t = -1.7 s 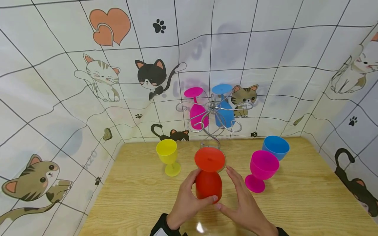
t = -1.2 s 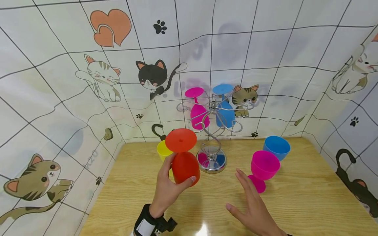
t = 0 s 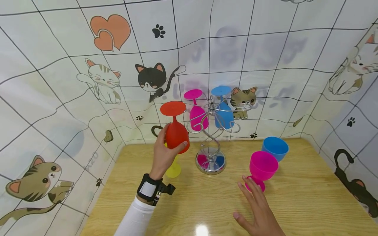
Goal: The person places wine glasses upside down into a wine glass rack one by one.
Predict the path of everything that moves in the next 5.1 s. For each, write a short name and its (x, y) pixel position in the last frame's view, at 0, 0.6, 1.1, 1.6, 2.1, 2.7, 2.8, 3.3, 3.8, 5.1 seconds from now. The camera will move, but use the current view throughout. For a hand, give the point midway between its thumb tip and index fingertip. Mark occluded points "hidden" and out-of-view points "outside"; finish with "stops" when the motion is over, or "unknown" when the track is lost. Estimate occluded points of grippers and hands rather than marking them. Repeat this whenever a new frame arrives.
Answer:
red plastic wine glass: (176, 130) (185, 126) (191, 122) (192, 121) (188, 120) (182, 121) (181, 121) (179, 122) (182, 125) (187, 125)
left hand: (180, 133) (189, 129) (194, 125) (194, 124) (191, 123) (185, 124) (185, 124) (183, 126) (186, 128) (190, 130)

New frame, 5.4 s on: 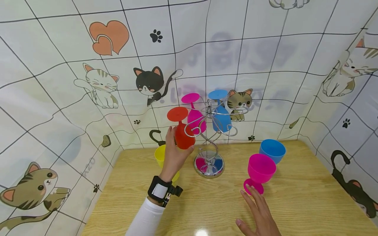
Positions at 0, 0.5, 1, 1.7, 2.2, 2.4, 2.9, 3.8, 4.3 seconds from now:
left hand: (187, 136) (193, 166) (207, 194) (209, 200) (208, 201) (209, 201) (209, 202) (207, 202) (205, 199)
right hand: (240, 205) (239, 204) (238, 204) (246, 197) (276, 179) (276, 173) (268, 171) (263, 167) (257, 167)

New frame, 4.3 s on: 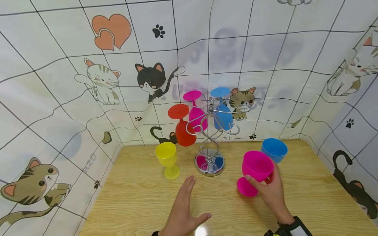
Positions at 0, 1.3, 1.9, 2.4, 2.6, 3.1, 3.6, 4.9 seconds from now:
pink plastic wine glass: (256, 172) (223, 183) (217, 187) (216, 187) (215, 187) (212, 183) (206, 183) (206, 186)
left hand: (206, 197) (210, 187) (217, 184) (218, 184) (218, 184) (214, 182) (214, 182) (217, 187)
right hand: (259, 166) (225, 178) (219, 181) (218, 181) (217, 181) (219, 181) (215, 191) (220, 189)

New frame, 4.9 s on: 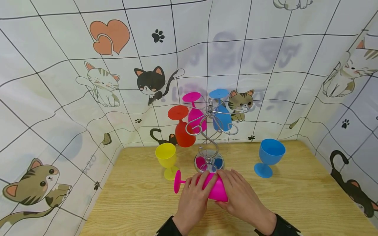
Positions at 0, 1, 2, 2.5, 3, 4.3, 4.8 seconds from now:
pink plastic wine glass: (206, 186) (210, 180) (216, 176) (211, 180) (209, 179) (219, 183) (219, 183)
left hand: (216, 187) (205, 179) (202, 176) (216, 186) (214, 185) (222, 189) (221, 189)

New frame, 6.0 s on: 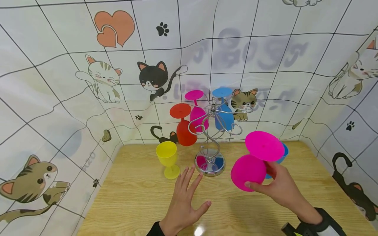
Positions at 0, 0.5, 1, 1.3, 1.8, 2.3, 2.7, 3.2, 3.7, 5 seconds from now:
pink plastic wine glass: (254, 163) (266, 148) (270, 132) (269, 124) (259, 118) (248, 120) (242, 121) (237, 123) (235, 124) (242, 127)
right hand: (251, 169) (267, 151) (271, 134) (269, 126) (259, 120) (250, 122) (244, 123) (238, 126) (237, 127) (243, 130)

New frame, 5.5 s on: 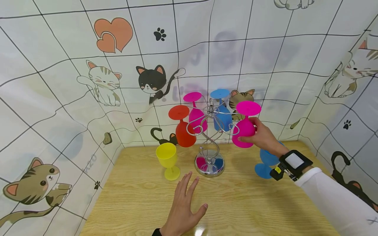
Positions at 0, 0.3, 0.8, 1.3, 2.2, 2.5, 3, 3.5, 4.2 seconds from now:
pink plastic wine glass: (245, 127) (244, 126) (241, 126) stops
left hand: (205, 192) (205, 191) (204, 191) (204, 191) (203, 192) (203, 191) (205, 192) (205, 192) (189, 175)
right hand: (247, 129) (246, 128) (243, 127) (239, 128) (249, 121) (255, 128) (240, 171) (229, 194) (227, 197)

